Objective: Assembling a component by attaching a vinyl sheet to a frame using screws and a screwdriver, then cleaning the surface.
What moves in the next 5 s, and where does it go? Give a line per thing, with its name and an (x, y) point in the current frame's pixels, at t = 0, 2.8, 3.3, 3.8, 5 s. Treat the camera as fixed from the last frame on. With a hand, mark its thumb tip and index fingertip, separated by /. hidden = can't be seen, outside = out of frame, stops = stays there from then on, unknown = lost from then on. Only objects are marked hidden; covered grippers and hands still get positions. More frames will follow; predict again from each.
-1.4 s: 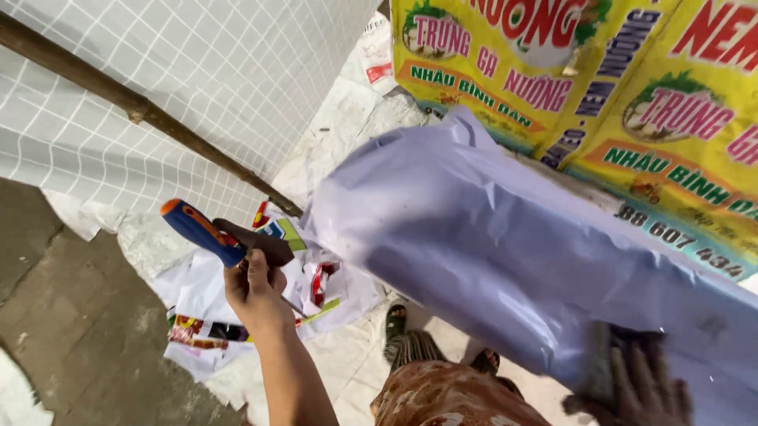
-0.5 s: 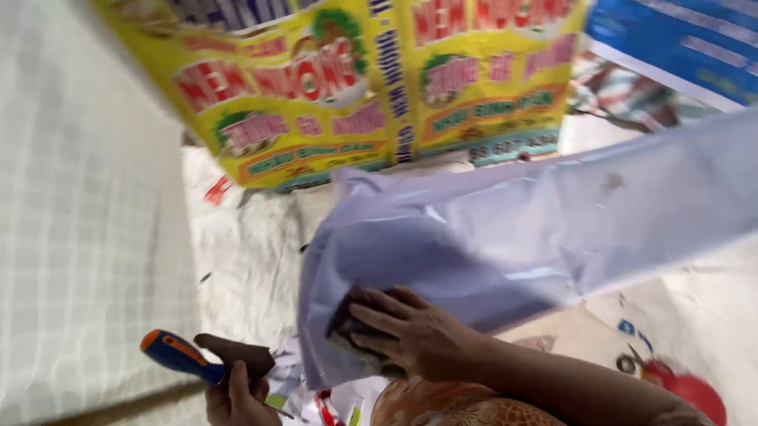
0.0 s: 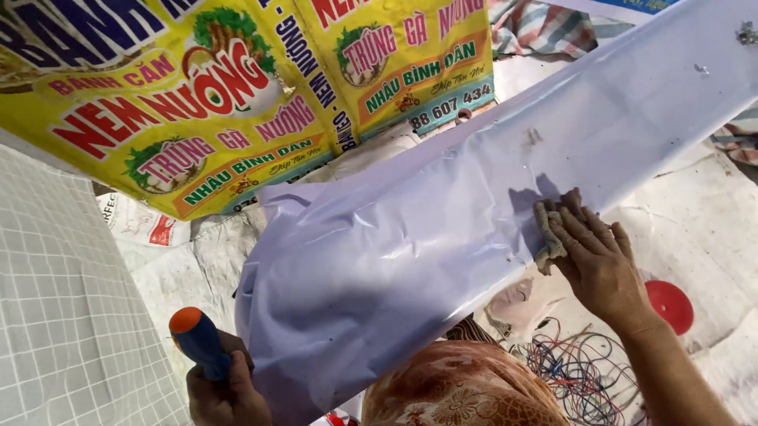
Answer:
blue and orange screwdriver: (201, 346) (380, 190) (404, 175) (409, 169) (386, 156)
gray and maroon rag: (554, 231) (344, 352) stops
dark brown sandpaper piece: (235, 348) (331, 284) stops
small metal screws: (746, 33) (626, 190) (629, 263) (697, 289) hidden
left hand: (233, 363)/(231, 365) (377, 241)/(369, 238) (379, 201)/(368, 201) (388, 193)/(374, 195) (374, 181)/(357, 198)
right hand: (546, 259)/(543, 230) (623, 205)/(619, 198) (624, 284)/(634, 276) (652, 312)/(668, 305) (402, 202)/(401, 169)

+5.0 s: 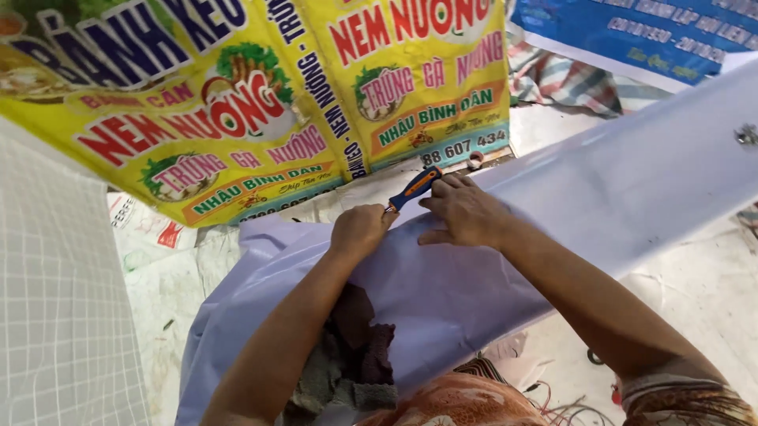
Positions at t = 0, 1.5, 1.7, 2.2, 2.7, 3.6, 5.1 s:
blue and orange screwdriver: (410, 191) (372, 203) (365, 206) (396, 214) (394, 237) (398, 225) (398, 227)
pale lavender vinyl sheet: (456, 272) (451, 286) (449, 294) (451, 300) (436, 315) (427, 310) (421, 308)
left hand: (395, 213)/(377, 225) (357, 231)/(348, 242) (348, 223)/(346, 228) (375, 231)/(363, 239) (366, 248)/(353, 254) (375, 237)/(357, 241) (373, 238)/(357, 241)
right hand: (419, 240)/(423, 207) (432, 221)/(450, 221) (428, 227)/(447, 226) (424, 217)/(431, 212) (500, 301)/(497, 286) (548, 376)/(543, 332) (451, 399)/(444, 387)

